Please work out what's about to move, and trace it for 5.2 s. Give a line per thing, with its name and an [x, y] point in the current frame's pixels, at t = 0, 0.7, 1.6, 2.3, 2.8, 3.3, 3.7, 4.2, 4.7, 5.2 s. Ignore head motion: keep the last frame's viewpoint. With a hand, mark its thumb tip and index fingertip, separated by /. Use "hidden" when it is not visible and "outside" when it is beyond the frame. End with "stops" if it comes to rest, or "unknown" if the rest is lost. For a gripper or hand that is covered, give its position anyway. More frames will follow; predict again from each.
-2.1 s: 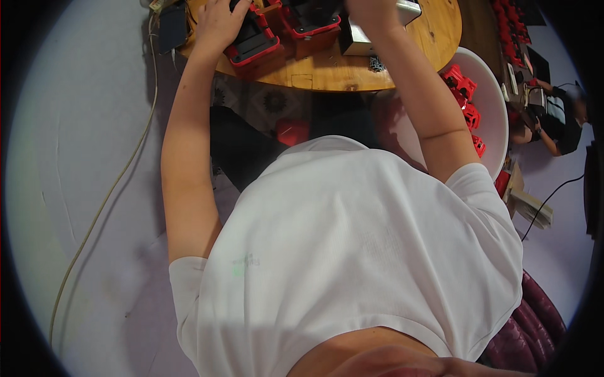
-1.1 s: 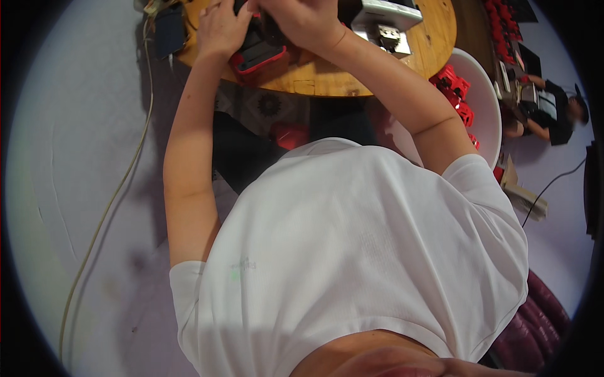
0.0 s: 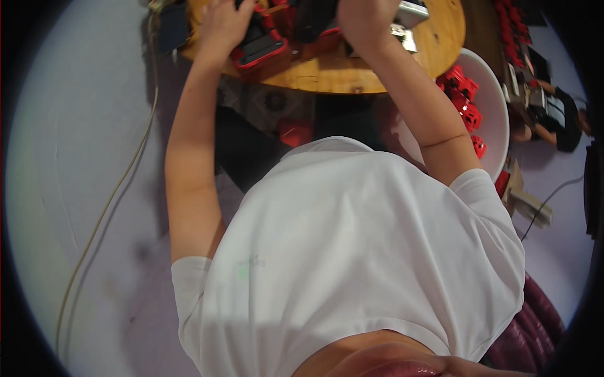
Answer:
black corded electric screwdriver: [315, 16] [225, 14] [433, 28] [424, 32] [417, 32] [409, 22] [416, 31] outside outside outside
right hand: outside [180, 27]/outside [464, 11]/outside [445, 15]/[472, 3] [435, 10]/outside outside [433, 4]/outside unknown

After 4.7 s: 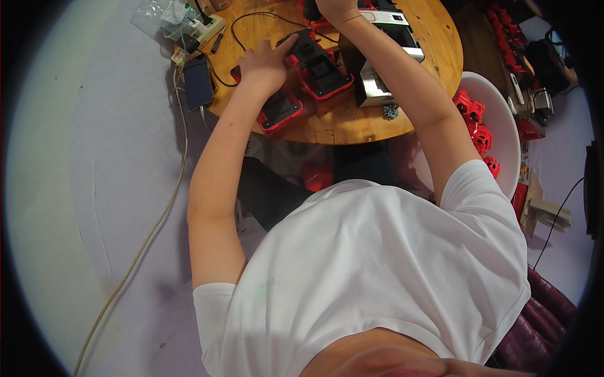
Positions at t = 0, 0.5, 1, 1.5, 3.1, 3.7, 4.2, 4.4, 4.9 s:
black corded electric screwdriver: [312, 8] [357, 33] [403, 68] [407, 76] [405, 70] [401, 72] [255, 36] [253, 37] [247, 42]
left hand: [294, 67]/[292, 36] [292, 66]/[296, 38] [274, 53]/[277, 35] [274, 56]/[276, 40] [277, 56]/[277, 37] [274, 57]/[260, 34] [277, 66]/[249, 59] stops
right hand: outside outside [397, 3]/outside [416, 33]/[423, 25] [398, 18]/[409, 2] [405, 15]/[407, 4] outside outside [214, 2]/outside

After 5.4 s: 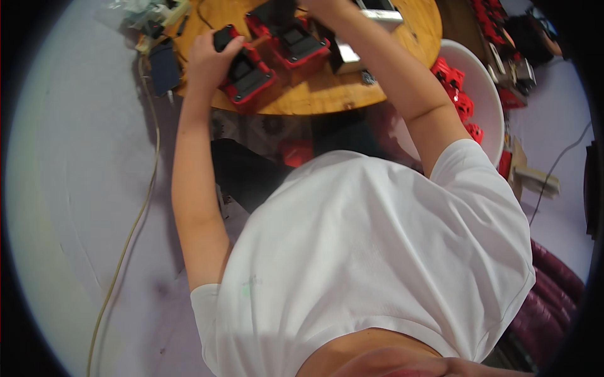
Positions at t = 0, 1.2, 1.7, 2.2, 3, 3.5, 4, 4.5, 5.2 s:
black corded electric screwdriver: [281, 11] [185, 25] [180, 30] outside outside [304, 45] [308, 36] [293, 28] [289, 19]
red and black plastic toy body: [242, 70] [242, 70] [242, 70] [242, 70] [231, 66] [241, 101] [244, 95] [217, 84] [502, 72]
red and black plastic toy body: [291, 40] [291, 40] [291, 40] [291, 40] [248, 44] [226, 49] hidden hidden [461, 104]
left hand: [244, 39]/[218, 32] [243, 50]/[222, 46] [246, 51]/[219, 52] [239, 55]/[200, 41] [229, 14]/[218, 23] [254, 54]/[238, 67] [272, 56]/[252, 63] [245, 45]/[242, 55] [502, 83]/[495, 52]
right hand: outside outside outside outside outside [287, 39]/[289, 26] [293, 34]/[297, 21] [277, 23]/[282, 28] [275, 47]/[283, 18]

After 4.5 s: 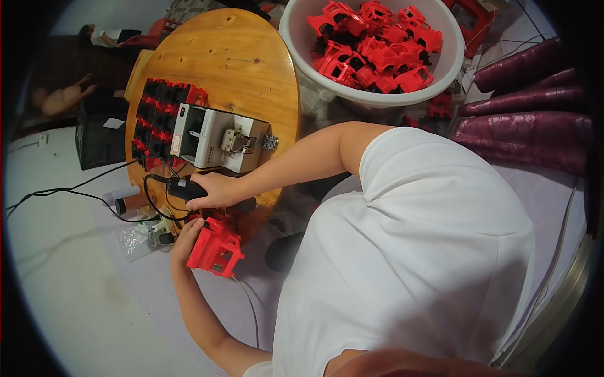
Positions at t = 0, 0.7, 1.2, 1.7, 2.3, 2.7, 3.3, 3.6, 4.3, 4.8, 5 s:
black corded electric screwdriver: [200, 191] [194, 190] [120, 158] [127, 100] [148, 142] [173, 151] [183, 142] [187, 139] [199, 153] [208, 145] [210, 146]
red and black plastic toy body: [215, 248] [282, 2] hidden hidden hidden hidden hidden hidden hidden hidden hidden
red and black plastic toy body: hidden [352, 33] [381, 34] stops
red and black plastic toy body: [162, 160] [162, 160] [162, 160] [159, 152] [156, 233] [182, 236] [217, 232] stops
red and black plastic toy body: [150, 145] [150, 145] [150, 145] [154, 135] [154, 217] [185, 219] [192, 211] [191, 210] [195, 200] [204, 201] [204, 201]
left hand: [201, 220]/[209, 220] [281, 22]/[252, 7] [147, 219]/[148, 213] [190, 127]/[178, 122] [188, 198]/[169, 202] [221, 203]/[190, 200] [228, 206]/[191, 200] [213, 183]/[177, 183] [221, 193]/[211, 184] [195, 202]/[179, 200] [195, 192]/[181, 196]
right hand: [190, 209]/[199, 194] [208, 210]/[193, 191] [91, 150]/[93, 133] [90, 79]/[99, 71] [86, 108]/[92, 102] [110, 124]/[116, 108] unknown

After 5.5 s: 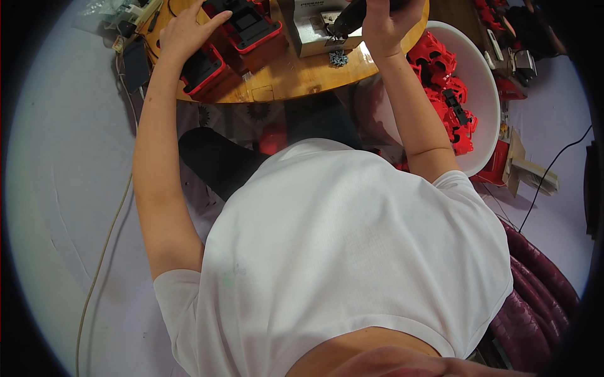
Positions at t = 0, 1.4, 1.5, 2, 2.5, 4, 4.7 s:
black corded electric screwdriver: [357, 13] [262, 12] [260, 12] [347, 4] [347, 12] [319, 5] [278, 18]
left hand: [224, 18]/[196, 2] [235, 15]/[202, 2] [233, 15]/[204, 1] [205, 17]/outside [206, 15]/[205, 1] [206, 10]/[208, 2] [206, 9]/[205, 1]

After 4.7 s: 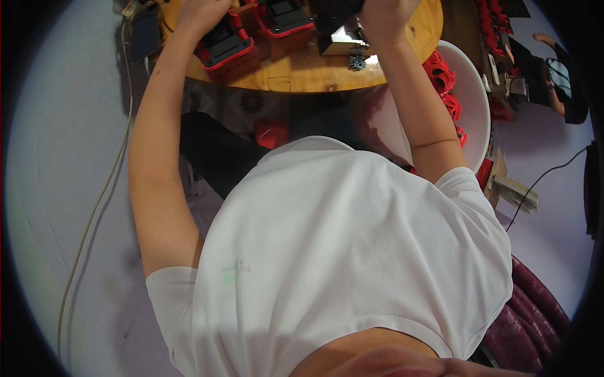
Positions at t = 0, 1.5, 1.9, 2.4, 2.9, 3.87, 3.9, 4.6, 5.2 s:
black corded electric screwdriver: [338, 11] [304, 25] [365, 72] [431, 27] [488, 71] [444, 48] [445, 48] [428, 34] [388, 26]
right hand: outside [275, 95]/[282, 29] [328, 147]/[334, 65] [422, 28]/outside [510, 83]/[465, 33] [468, 52]/[409, 16] [468, 53]/[411, 18] [453, 58]/[388, 14] [398, 58]/[372, 34]

